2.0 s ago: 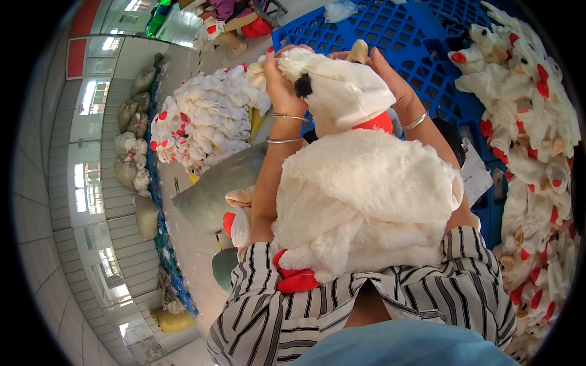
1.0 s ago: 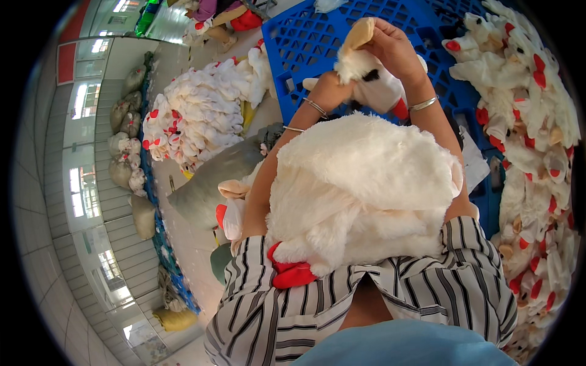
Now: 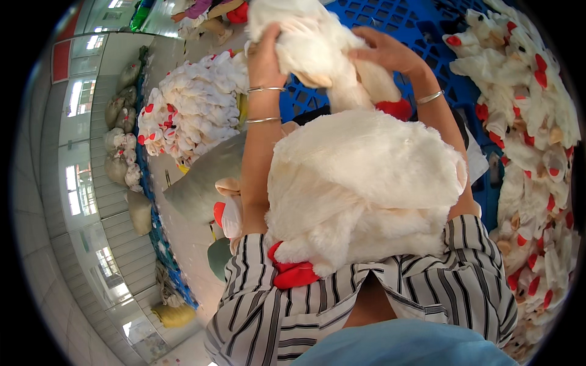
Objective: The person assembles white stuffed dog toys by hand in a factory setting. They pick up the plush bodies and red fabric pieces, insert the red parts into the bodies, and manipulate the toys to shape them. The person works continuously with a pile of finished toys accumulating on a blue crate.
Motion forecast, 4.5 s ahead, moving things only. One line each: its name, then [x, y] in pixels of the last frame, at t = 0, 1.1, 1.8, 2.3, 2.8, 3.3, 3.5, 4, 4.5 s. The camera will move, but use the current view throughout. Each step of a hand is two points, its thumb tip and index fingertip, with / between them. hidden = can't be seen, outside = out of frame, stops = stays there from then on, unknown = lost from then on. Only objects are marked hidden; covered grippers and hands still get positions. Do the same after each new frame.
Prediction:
white plush toy skin with red paws: [331, 57] [476, 19] hidden hidden hidden hidden hidden hidden hidden
white plush toy skin with red paws: [374, 157] [374, 157] [372, 151] [358, 118] [366, 39] [339, 38] [353, 48] [380, 16] [320, 50]
left hand: [284, 27]/[295, 24] [269, 46]/[276, 50] [317, 53]/[321, 57] [323, 38]/[341, 50] [317, 28]/[327, 27] [314, 23]/[331, 19] [322, 30]/[341, 30] [359, 56]/[375, 62] [293, 34]/[291, 27]

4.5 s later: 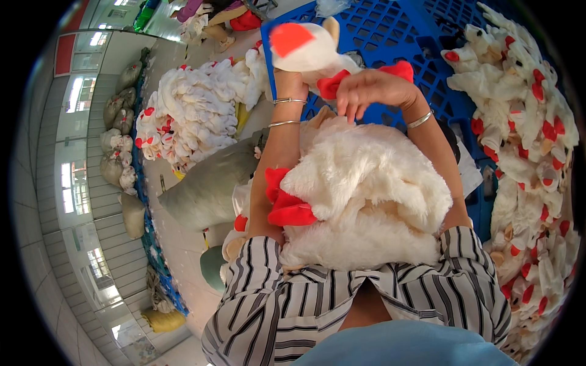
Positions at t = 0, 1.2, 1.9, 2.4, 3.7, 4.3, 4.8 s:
white plush toy skin with red paws: [325, 64] [373, 75] [337, 86] [354, 82] [376, 68] [352, 97] [355, 94]
left hand: [299, 47]/[298, 39] [301, 62]/[297, 57] [306, 57]/[310, 59] [354, 81]/[348, 81] [364, 83]/[348, 55] [344, 68]/[339, 58] [332, 66]/[331, 59]
right hand: [349, 88]/[345, 95] [417, 27]/[408, 31] [342, 84]/[354, 82] [387, 32]/[373, 38] [377, 59]/[372, 46] [348, 61]/[342, 54] [370, 53]/[365, 48]

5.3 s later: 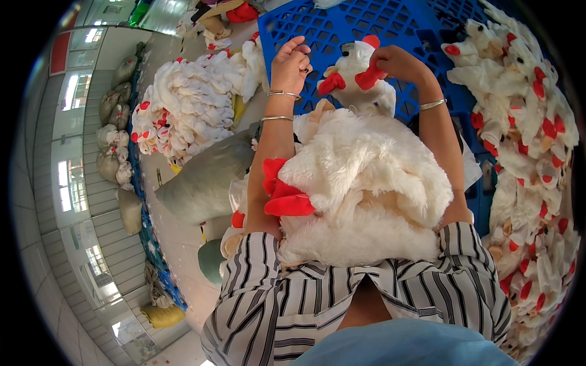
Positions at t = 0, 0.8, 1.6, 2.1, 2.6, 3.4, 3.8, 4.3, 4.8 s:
white plush toy skin with red paws: [364, 84] [335, 67] hidden hidden hidden hidden hidden hidden hidden
white plush toy skin with red paws: [377, 154] [377, 154] [377, 154] [377, 154] [392, 72] [310, 59] [344, 62] [368, 94] [345, 76]
left hand: [306, 53]/[305, 39] [318, 43]/[325, 44] [309, 42]/[315, 44] [316, 49]/[325, 54] [312, 49]/[325, 47] [290, 46]/[284, 39] [318, 54]/[337, 38] [335, 52]/[332, 41] [253, 47]/[261, 54]
right hand: [375, 59]/[372, 61] [341, 75]/[345, 67] [318, 119]/[321, 121] [338, 97]/[341, 99] [379, 26]/[378, 14] [355, 28]/[345, 34] [369, 21]/[350, 20] [351, 36]/[350, 40] [393, 14]/[384, 18]

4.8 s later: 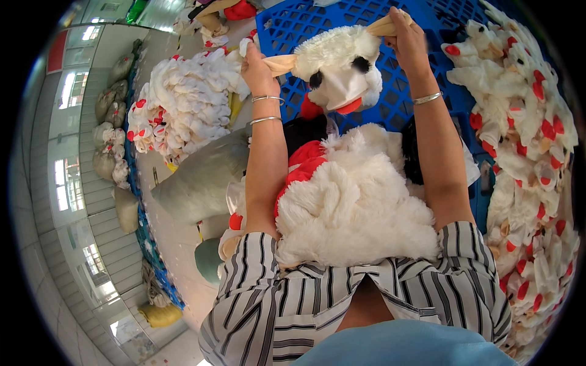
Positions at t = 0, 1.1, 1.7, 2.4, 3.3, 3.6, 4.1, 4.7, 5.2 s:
white plush toy skin with red paws: [343, 75] [341, 92] [350, 89] [343, 90] [364, 77] [338, 63] [378, 50] [363, 69] [362, 91]
left hand: [249, 45]/[257, 52] [308, 44]/[320, 53] [331, 56]/[338, 63] [315, 44]/[330, 49] [362, 79]/[349, 79] [292, 37]/[307, 31] [365, 64]/[366, 55] [359, 66]/[352, 44] [365, 71]/[352, 55]
right hand: [393, 12]/[384, 17] [326, 70]/[330, 58] [358, 33]/[361, 35] [328, 67]/[339, 58] [406, 16]/[392, 16] [354, 51]/[358, 46] [391, 28]/[385, 22] [361, 59]/[361, 45] [350, 55]/[345, 49]

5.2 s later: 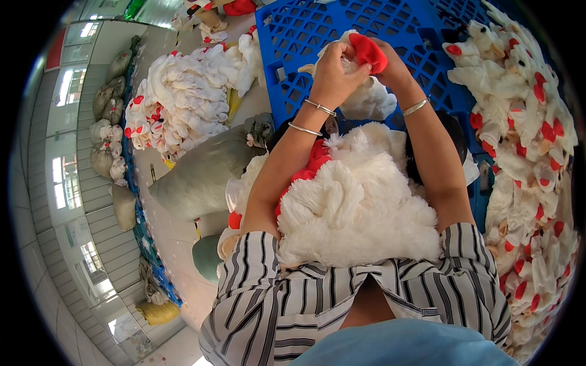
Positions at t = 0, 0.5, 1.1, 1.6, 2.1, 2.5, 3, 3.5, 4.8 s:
white plush toy skin with red paws: [364, 90] [355, 94] [356, 94] [350, 92] [353, 94] [349, 94] [350, 91] stops
left hand: [369, 69]/[356, 53] [338, 56]/[343, 50] [345, 52]/[347, 45] [336, 49]/[336, 48] [342, 53]/[341, 49] [337, 55]/[342, 45] [330, 55]/[330, 52] [345, 79]/[336, 72] [333, 43]/[332, 47]
right hand: [354, 53]/[349, 46] [353, 39]/[352, 41] [350, 47]/[350, 44] [357, 38]/[361, 38] [357, 44]/[358, 37] [355, 49]/[354, 44] [366, 44]/[366, 37] [401, 32]/[392, 27] [353, 44]/[350, 41]

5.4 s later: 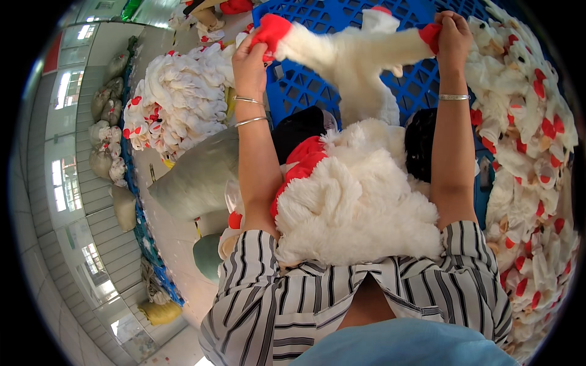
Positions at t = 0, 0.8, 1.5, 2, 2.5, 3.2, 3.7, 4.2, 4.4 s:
white plush toy skin with red paws: hidden hidden hidden [376, 157] [428, 157] [371, 141] [404, 105] [376, 126] [393, 135]
left hand: [261, 42]/[264, 28] [293, 30]/[296, 15] [305, 40]/[312, 39] [325, 81]/[337, 89] [295, 207]/[317, 172] [375, 233]/[394, 216] [343, 180]/[355, 169] [341, 141]/[337, 98] [368, 167]/[375, 133]
right hand: [445, 18]/[440, 13] [411, 22]/[410, 21] [326, 152]/[329, 152] [335, 133]/[328, 133] [477, 157]/[467, 141] [347, 162]/[355, 148] [450, 74]/[434, 53] [380, 183]/[366, 128] [423, 137]/[395, 82]

